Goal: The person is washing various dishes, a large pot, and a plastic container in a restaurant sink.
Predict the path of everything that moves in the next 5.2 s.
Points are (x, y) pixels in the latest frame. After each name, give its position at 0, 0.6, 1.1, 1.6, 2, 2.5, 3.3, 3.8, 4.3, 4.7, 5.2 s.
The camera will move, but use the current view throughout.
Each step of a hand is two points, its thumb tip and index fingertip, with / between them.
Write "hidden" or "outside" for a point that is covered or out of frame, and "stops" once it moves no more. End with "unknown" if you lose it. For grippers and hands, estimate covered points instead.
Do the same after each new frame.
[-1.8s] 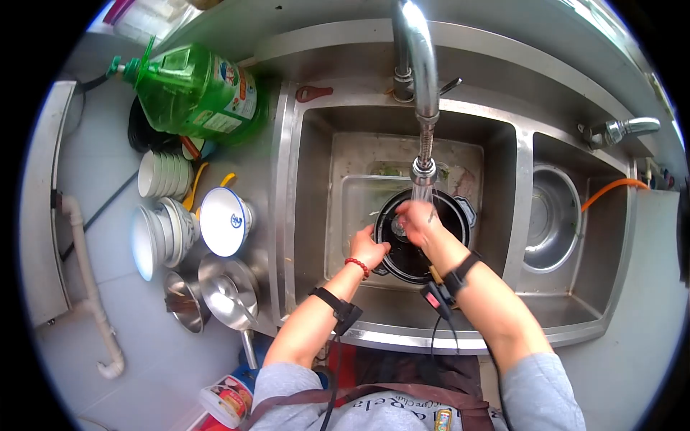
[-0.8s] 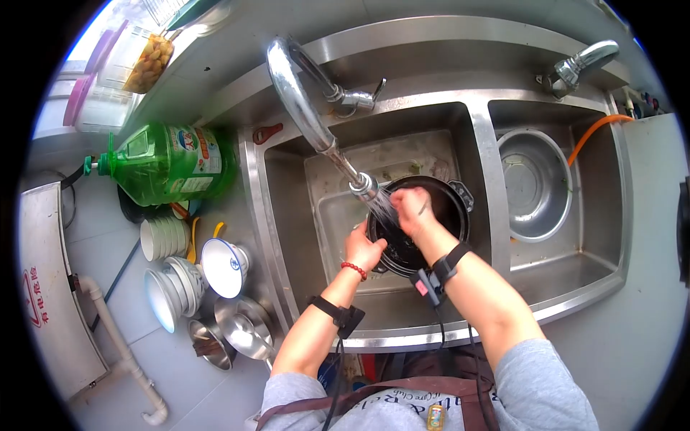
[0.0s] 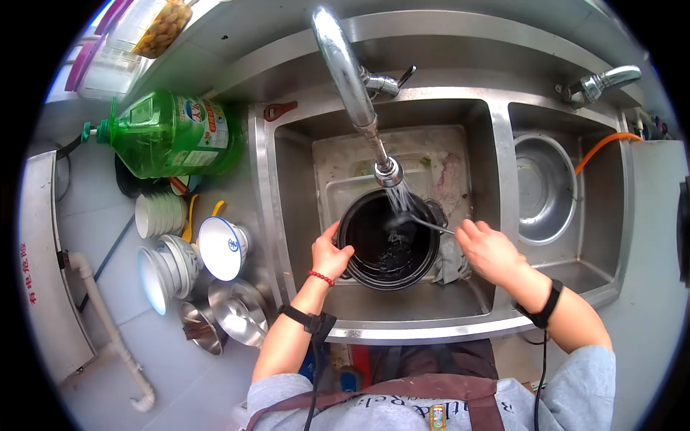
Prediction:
black cooking pot: (388, 239) (393, 236) (436, 213) (446, 270) (435, 275) (332, 298) (228, 410) (251, 403) (208, 359) (189, 331) (196, 322)
metal ladle with wooden handle: (425, 223) (463, 188) (510, 177) (437, 170) (568, 258) (257, 394) (223, 409) (242, 427) (210, 382) (189, 353) (186, 333)
stainless steel mixing bowl: (202, 328) (202, 328) (202, 328) (202, 328) (202, 328) (202, 328) (202, 328) (198, 341) (142, 310) (139, 285) (142, 283)
bunch of wooden chopsticks: (196, 330) (196, 330) (196, 330) (196, 330) (196, 330) (196, 330) (196, 330) (196, 350) (145, 329) (133, 300) (132, 291)
left hand: (350, 246)/(340, 222) (349, 235)/(345, 208) (404, 183)/(397, 180) (426, 280)/(434, 262) (409, 305)/(411, 305) (302, 321)/(296, 298) (253, 429)/(240, 423) (275, 418)/(268, 417) (229, 379)/(222, 376) (208, 350)/(202, 350) (201, 346)/(207, 342)
right hand: (473, 247)/(468, 237) (449, 227)/(453, 224) (469, 240)/(480, 232) (476, 197)/(458, 184) (535, 297)/(542, 259) outside/(288, 422) (202, 364)/(204, 356) (208, 345)/(210, 342) (137, 323)/(142, 319) (138, 305)/(143, 303) (156, 296)/(159, 288)

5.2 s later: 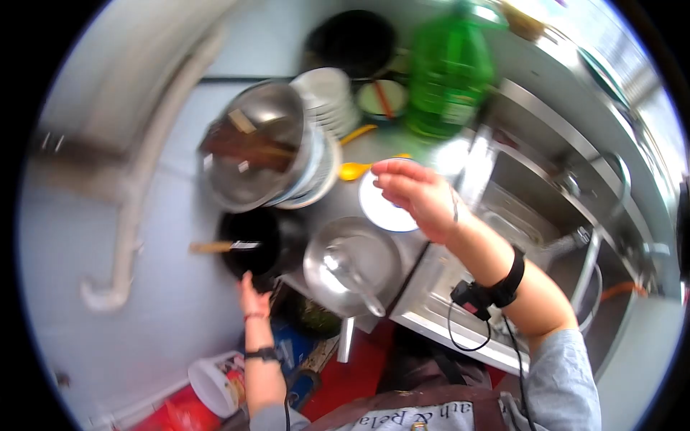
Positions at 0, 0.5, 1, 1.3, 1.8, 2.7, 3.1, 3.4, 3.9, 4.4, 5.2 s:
grey scrubbing cloth: hidden (515, 314) (513, 310) (558, 292) (597, 103) (562, 121) (533, 250) (533, 290) (520, 302) (523, 311) (591, 284)
clear rectangular plastic container: (498, 246) (498, 246) (499, 260) (508, 262) (527, 261) (503, 257) (536, 264) (533, 253) (524, 268) (523, 263) (534, 281)
left hand: (247, 275)/(247, 274) (445, 299)/(441, 281) (470, 259)/(468, 249) (485, 260)/(483, 261) (516, 274)/(518, 248) (488, 278)/(477, 256) (518, 295)/(519, 263) (522, 275)/(511, 244) (504, 281)/(492, 260) (511, 277)/(512, 280) (502, 241)/(511, 258)
right hand: (388, 182)/(379, 176) (519, 302)/(527, 301) (510, 314)/(517, 309) (560, 289)/(558, 287) (601, 123)/(599, 93) (561, 142)/(559, 114) (522, 259)/(536, 241) (529, 303)/(532, 280) (529, 313)/(525, 304) (529, 320)/(530, 310) (583, 290)/(584, 286)

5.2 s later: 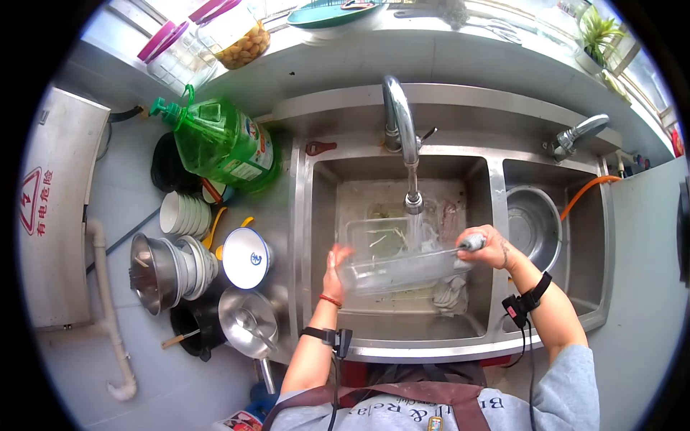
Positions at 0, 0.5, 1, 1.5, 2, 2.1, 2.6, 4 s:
grey scrubbing cloth: (471, 242) (390, 255) (401, 282) (468, 275) (410, 310) (427, 286) (442, 276) (518, 296)
clear rectangular plastic container: (405, 269) (410, 250) (405, 229) (426, 243) (402, 244) (410, 232) (388, 256) (452, 272)
left hand: (330, 255)/(352, 264) (356, 258)/(370, 279) (350, 251)/(369, 260) (384, 248)/(393, 253) (353, 277)/(359, 275) (352, 273)/(357, 268) (341, 278)/(343, 271) (401, 277)/(403, 258)
right hand: (461, 257)/(461, 250) (392, 261)/(392, 241) (403, 287)/(401, 265) (460, 273)/(459, 254) (424, 314)/(411, 310) (437, 296)/(429, 295) (445, 281)/(440, 281) (504, 298)/(516, 291)

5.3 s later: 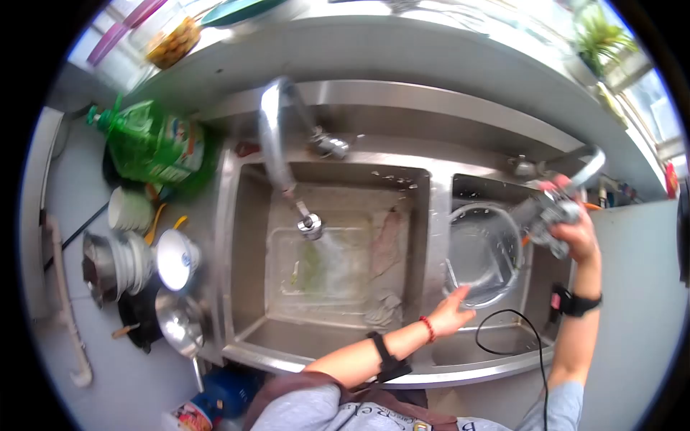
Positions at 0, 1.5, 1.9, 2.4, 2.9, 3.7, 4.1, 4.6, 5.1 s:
grey scrubbing cloth: (552, 219) (309, 321) (281, 321) (293, 323) (279, 320) (279, 269) (306, 254) (389, 269) (290, 320)
clear rectangular plastic container: (321, 264) (334, 270) (320, 270) (305, 258) (312, 266) (344, 262) (356, 261) (341, 263) (330, 266)
small chrome gooseneck faucet: (588, 167) (599, 154) stops
left hand: (465, 307)/(458, 285) (297, 293)/(291, 281) (273, 296)/(282, 289) (280, 292)/(287, 293) (269, 296)/(278, 301) (270, 267)/(289, 276) (272, 266)/(295, 275) (276, 278)/(289, 291) (280, 287)/(286, 279)
right hand: (561, 232)/(559, 180) (298, 324)/(303, 312) (286, 327)/(281, 315) (307, 329)/(299, 317) (296, 326)/(290, 321) (280, 285)/(287, 262) (300, 275)/(300, 250) (380, 267)/(382, 259) (291, 331)/(290, 312)

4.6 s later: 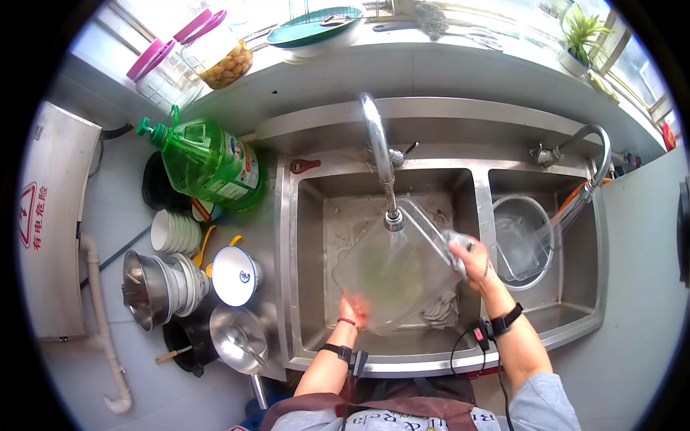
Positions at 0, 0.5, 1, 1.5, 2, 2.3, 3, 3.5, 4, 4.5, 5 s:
grey scrubbing cloth: (458, 249) (372, 313) (396, 291) (376, 305) (431, 292) (465, 304) (380, 294) (388, 294) (388, 293) (421, 279) (444, 282)
clear rectangular plastic container: (397, 266) (390, 270) (354, 252) (358, 261) (381, 264) (394, 244) (379, 245) (382, 248) (384, 247) (373, 250) (379, 267)
left hand: (342, 283)/(356, 294) (359, 283)/(360, 278) (320, 288)/(341, 282) (324, 288)/(343, 283) (345, 293)/(344, 280) (361, 271)/(353, 252) (347, 285)/(334, 261) (350, 282)/(338, 258) (351, 280)/(339, 256) (345, 288)/(332, 267) (361, 305)/(357, 294)
right hand: (452, 248)/(450, 243) (374, 323)/(371, 306) (402, 304)/(398, 299) (382, 311)/(380, 308) (445, 299)/(442, 296) (460, 311)/(461, 298) (376, 293)/(377, 287) (382, 290)/(382, 285) (381, 290)/(382, 285) (418, 277)/(417, 270) (441, 270)/(442, 264)

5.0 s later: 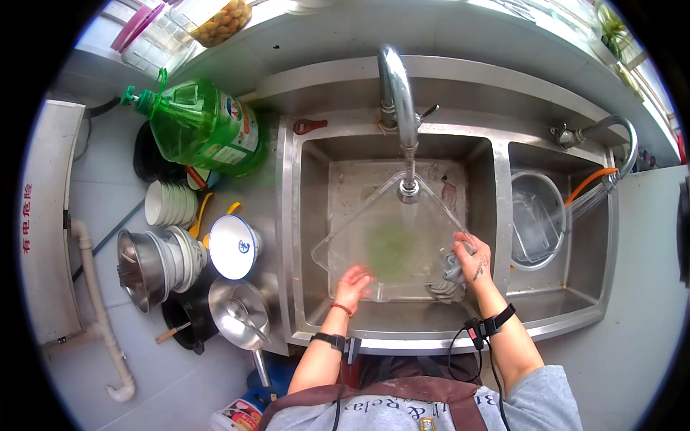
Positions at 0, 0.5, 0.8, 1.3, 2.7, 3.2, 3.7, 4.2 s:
grey scrubbing cloth: (458, 259) (537, 284) (543, 292) (447, 285) (459, 248) (373, 248) (378, 269) (464, 251)
clear rectangular plastic container: (390, 239) (507, 236) (551, 223) (539, 229) stops
clear rectangular plastic container: (393, 253) (393, 253) (391, 247) (393, 243) (393, 258) (417, 242) (408, 212) (403, 227)
left hand: (368, 278)/(364, 266) (427, 231)/(426, 219) (352, 264)/(339, 255) (366, 266)/(354, 249) (335, 258)/(351, 259) (346, 238)/(369, 257) (340, 230)/(365, 243) (360, 239)/(374, 248)
right hand: (456, 246)/(457, 239) (550, 273)/(553, 264) (556, 277)/(550, 276) (444, 299)/(444, 269) (446, 252)/(457, 245) (377, 258)/(369, 239) (380, 271)/(373, 250) (457, 237)/(456, 231)

